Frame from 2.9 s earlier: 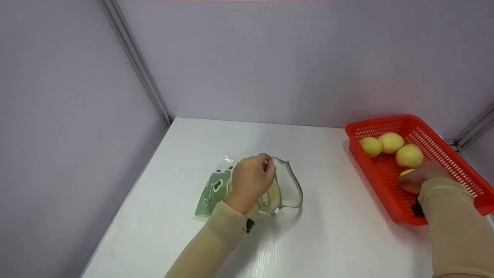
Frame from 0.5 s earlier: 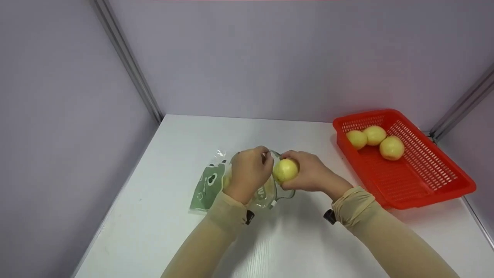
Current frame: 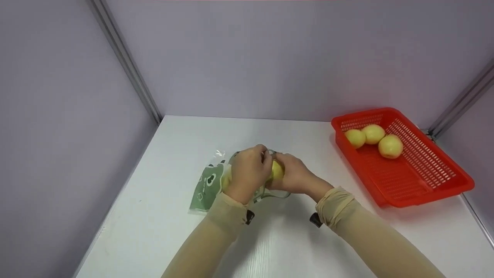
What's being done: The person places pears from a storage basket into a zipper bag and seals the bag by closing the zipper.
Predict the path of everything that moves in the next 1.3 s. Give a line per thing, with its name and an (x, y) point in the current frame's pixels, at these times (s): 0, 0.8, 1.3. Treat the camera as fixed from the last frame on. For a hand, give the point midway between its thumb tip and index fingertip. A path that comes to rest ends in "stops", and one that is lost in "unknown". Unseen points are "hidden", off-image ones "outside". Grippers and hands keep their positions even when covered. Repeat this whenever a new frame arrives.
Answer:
right hand: (264, 173) (277, 167) unknown

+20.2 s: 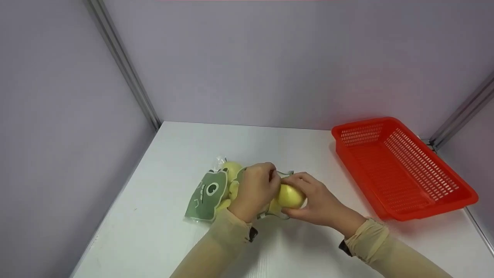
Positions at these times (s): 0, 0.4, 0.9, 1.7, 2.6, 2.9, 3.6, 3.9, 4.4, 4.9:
clear zipper bag with green cartoon print: (233, 192) (234, 193) (234, 194) (237, 195) (239, 195) (239, 196) (239, 196) (239, 196) (240, 200) (241, 202)
yellow pear: (290, 195) (281, 194) hidden hidden (249, 197) stops
left hand: (274, 174) (276, 175) (277, 178) (280, 183) (282, 221) (265, 233) (255, 231) (255, 230) (260, 246) (268, 253)
right hand: (280, 197) (266, 191) (272, 196) (290, 176) (290, 175) (289, 173) (289, 172) (289, 171) (294, 170) (296, 174)

